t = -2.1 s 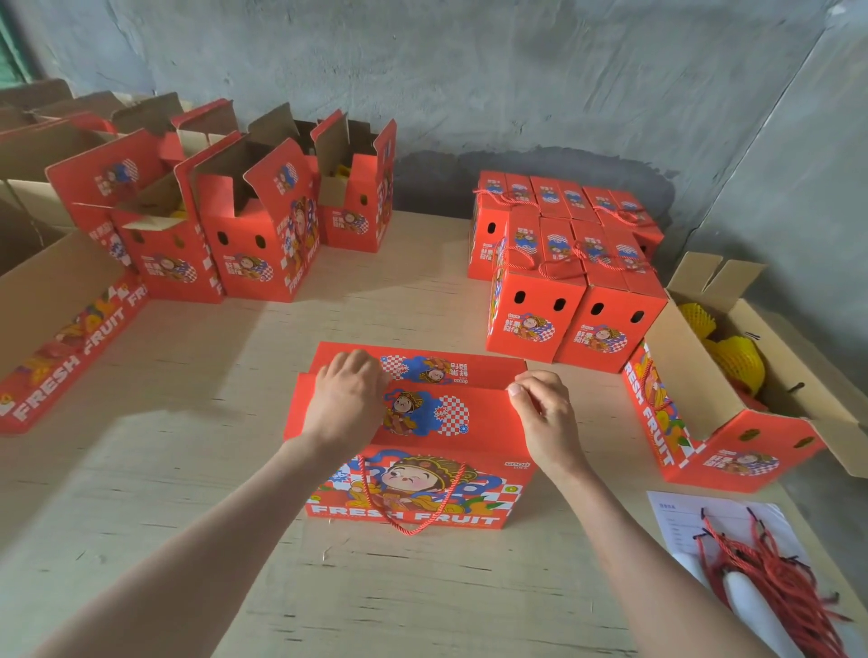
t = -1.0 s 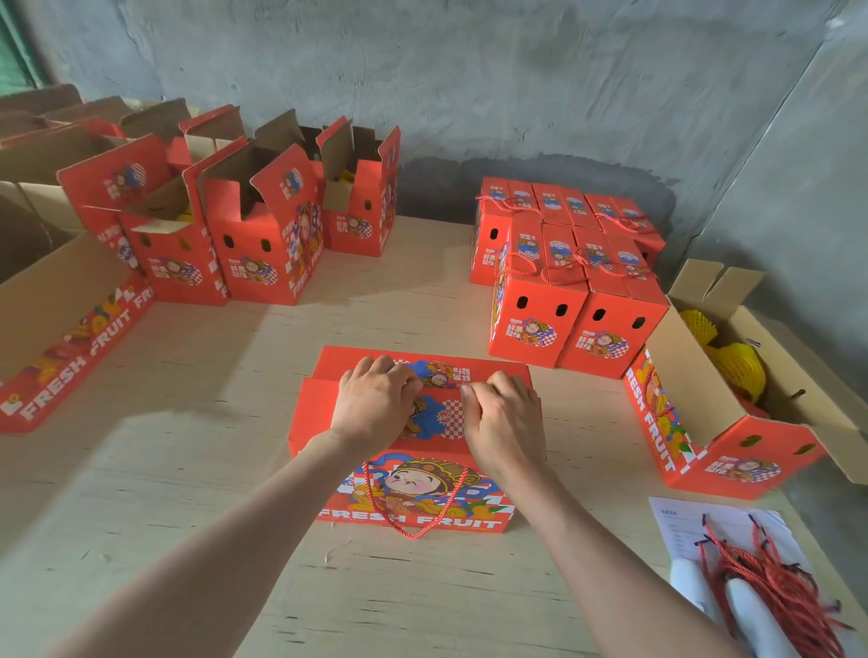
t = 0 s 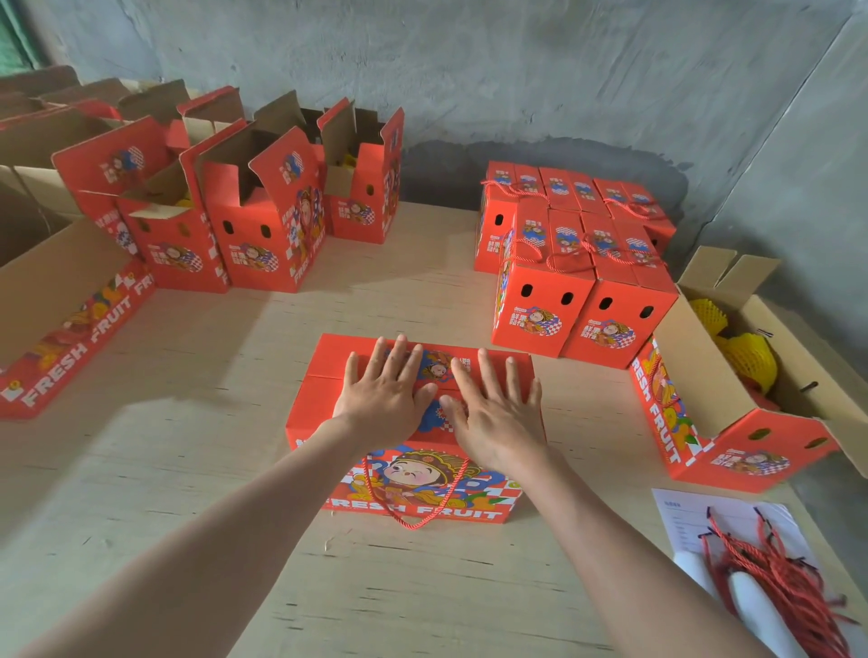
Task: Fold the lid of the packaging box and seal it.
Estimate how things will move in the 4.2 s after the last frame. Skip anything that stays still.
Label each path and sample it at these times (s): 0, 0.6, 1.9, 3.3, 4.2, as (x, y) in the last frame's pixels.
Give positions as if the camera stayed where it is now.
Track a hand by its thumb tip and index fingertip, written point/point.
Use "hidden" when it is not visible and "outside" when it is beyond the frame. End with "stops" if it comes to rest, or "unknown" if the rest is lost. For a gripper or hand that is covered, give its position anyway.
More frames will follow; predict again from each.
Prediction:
red fruit gift box with rope handles: (415, 431) (417, 430) (439, 403) (451, 385) (456, 302)
left hand: (429, 380)/(416, 339) (390, 383)/(372, 342) (400, 294)/(413, 300) (411, 377)/(389, 338) (409, 331)/(415, 281)
right hand: (445, 393)/(456, 355) (450, 393)/(455, 353) (507, 327)/(502, 330) (438, 292)/(452, 315) (454, 311)/(442, 272)

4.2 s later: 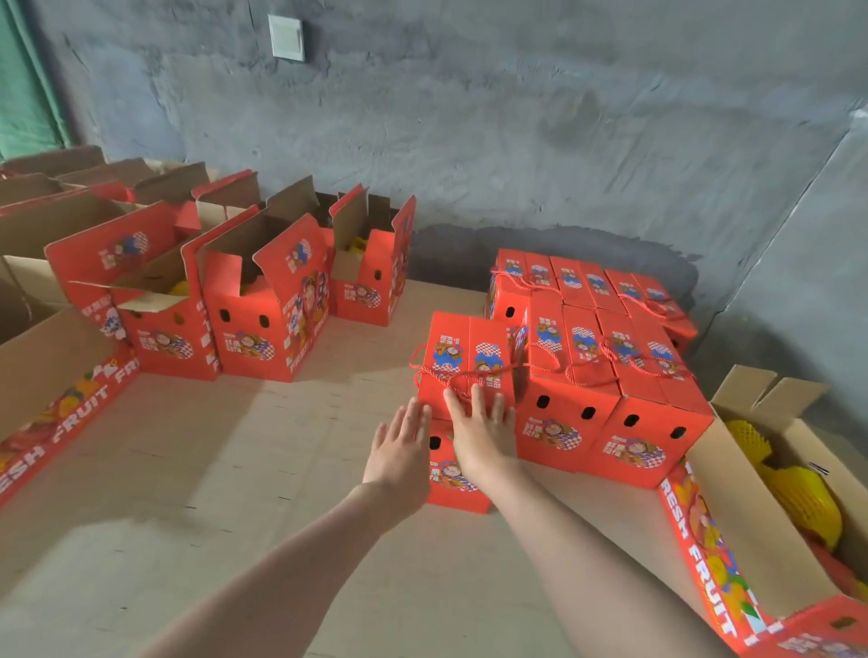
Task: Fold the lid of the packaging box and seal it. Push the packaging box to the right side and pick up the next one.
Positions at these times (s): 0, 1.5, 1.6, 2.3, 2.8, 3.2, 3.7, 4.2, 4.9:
red fruit gift box with rope handles: (464, 404) (487, 356) stops
red fruit gift box with rope handles: (369, 266) (369, 266) (369, 266) (371, 262) (367, 265) (365, 293) (348, 367) (369, 485) (356, 553)
left hand: (411, 455)/(421, 395) (286, 407)/(282, 383) (292, 405)/(297, 381) unknown
right hand: (463, 430)/(451, 383) (392, 342)/(388, 327) (367, 337)/(363, 314) (358, 297)/(365, 288) (355, 292)/(359, 281) (355, 338)/(356, 310) (344, 443)/(352, 422) unknown

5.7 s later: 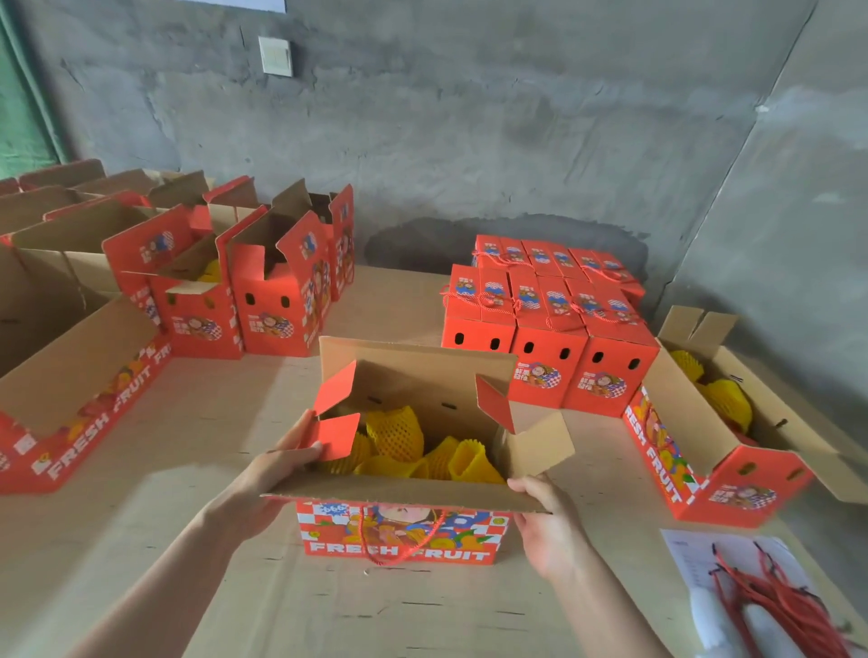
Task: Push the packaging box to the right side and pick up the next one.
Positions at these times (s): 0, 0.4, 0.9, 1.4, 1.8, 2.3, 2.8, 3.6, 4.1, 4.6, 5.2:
left hand: (324, 448)/(321, 410) (327, 398)/(346, 408) (340, 428)/(350, 400) (351, 426)/(355, 414) (355, 403)/(308, 336) (366, 446)/(338, 413) (345, 429)/(342, 391) (349, 414)/(357, 387) (338, 417)/(345, 386) (330, 425)/(335, 408) (291, 408)/(330, 425)
right hand: (510, 477)/(513, 489) (592, 477)/(552, 475) (509, 442)/(506, 432) (485, 444)/(487, 430) (489, 449)/(494, 431) (525, 449)/(518, 422) (488, 443)/(478, 403) (497, 431)/(481, 412) (513, 448)/(500, 441) (521, 502)/(497, 432) (518, 442)/(511, 462)

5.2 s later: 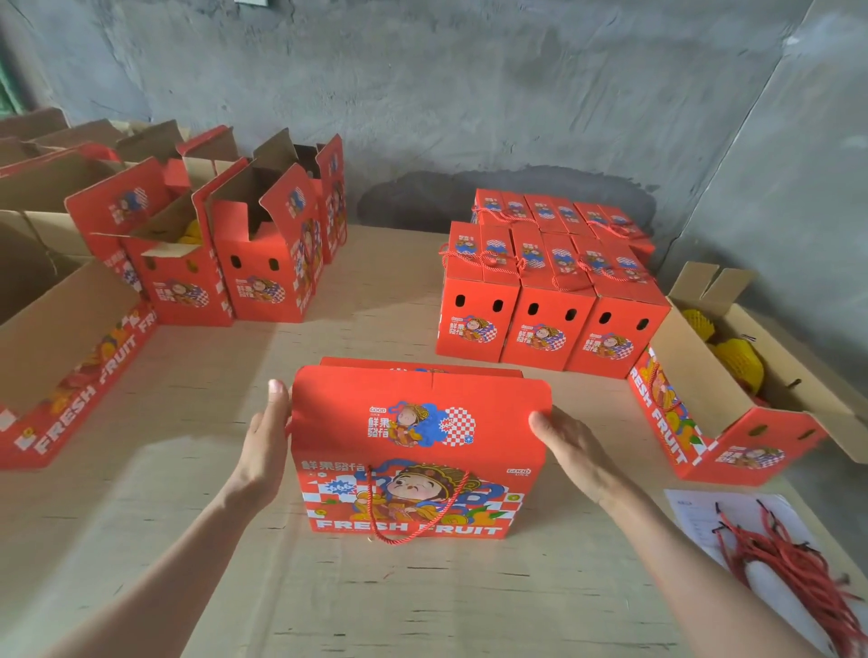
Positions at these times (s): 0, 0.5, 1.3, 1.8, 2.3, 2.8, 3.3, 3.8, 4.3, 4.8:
red fruit gift box with rope handles: (418, 448) (418, 448) (416, 448) (418, 450) (415, 447) (418, 448) (413, 440) (436, 438) (441, 441) (441, 458)
left hand: (282, 380)/(326, 396) (315, 387)/(326, 382) (386, 399)/(385, 404) (397, 398)/(394, 399) (420, 413)/(403, 378) (413, 414)/(418, 377) (459, 438)/(458, 400) (402, 363)/(365, 355) (383, 398)/(389, 396) (412, 296)/(442, 278)
right hand: (528, 412)/(519, 431) (513, 398)/(504, 399) (510, 410)/(502, 404) (459, 402)/(462, 405) (433, 420)/(448, 386) (432, 421)/(427, 384) (458, 391)/(469, 364) (457, 409)/(495, 419) (481, 373)/(485, 348) (408, 338)/(389, 336)

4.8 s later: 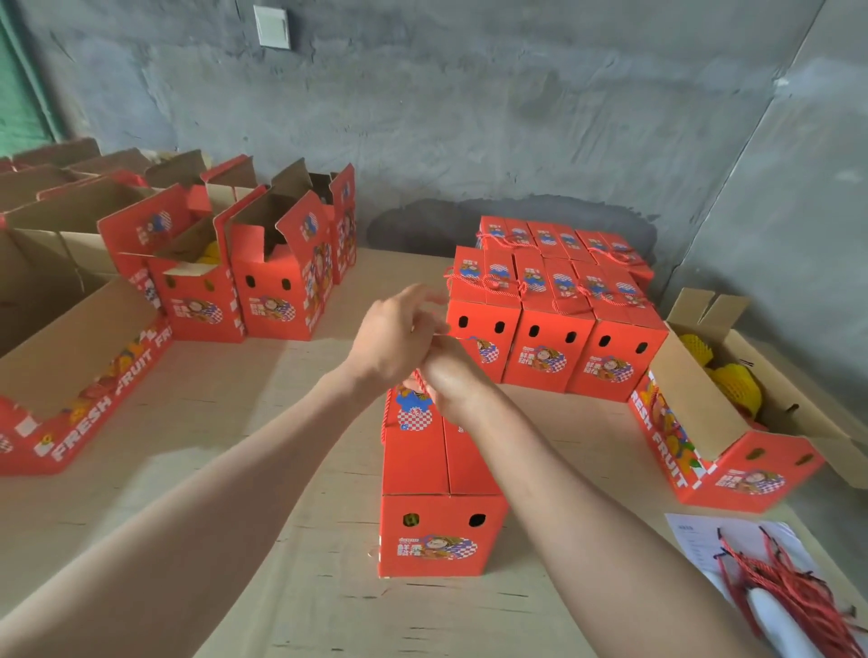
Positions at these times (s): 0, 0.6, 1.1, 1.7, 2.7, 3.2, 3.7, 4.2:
red fruit gift box with rope handles: (439, 468) (428, 443) (416, 405) (374, 410) (367, 316) (380, 267) (422, 243) (425, 241)
left hand: (415, 314)/(444, 298) (400, 400)/(398, 379) (386, 378)/(380, 355) (349, 385)/(341, 368) (338, 342)/(331, 323) (332, 359)/(332, 342) (334, 349)/(331, 340) (334, 348)/(333, 339)
right hand: (411, 353)/(394, 351) (427, 278)/(417, 283) (411, 241)/(400, 250) (368, 316)/(367, 326) (385, 355)/(356, 309) (388, 305)/(372, 261) (428, 256)/(416, 223) (409, 266)/(402, 256)

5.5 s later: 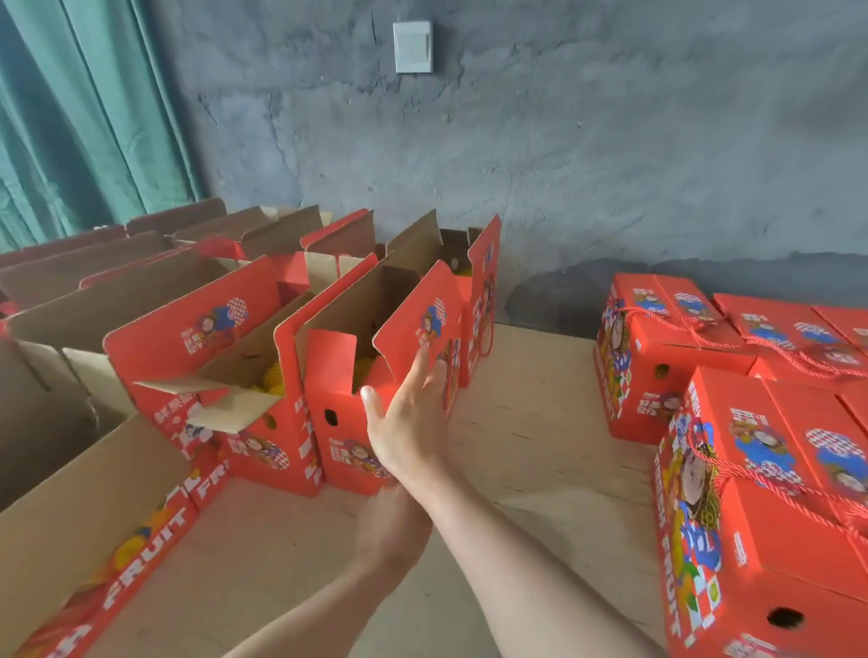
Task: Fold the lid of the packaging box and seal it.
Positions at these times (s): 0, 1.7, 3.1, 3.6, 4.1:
red fruit gift box with rope handles: (380, 380) outside outside hidden hidden
left hand: (417, 494)/(421, 485) outside outside outside outside

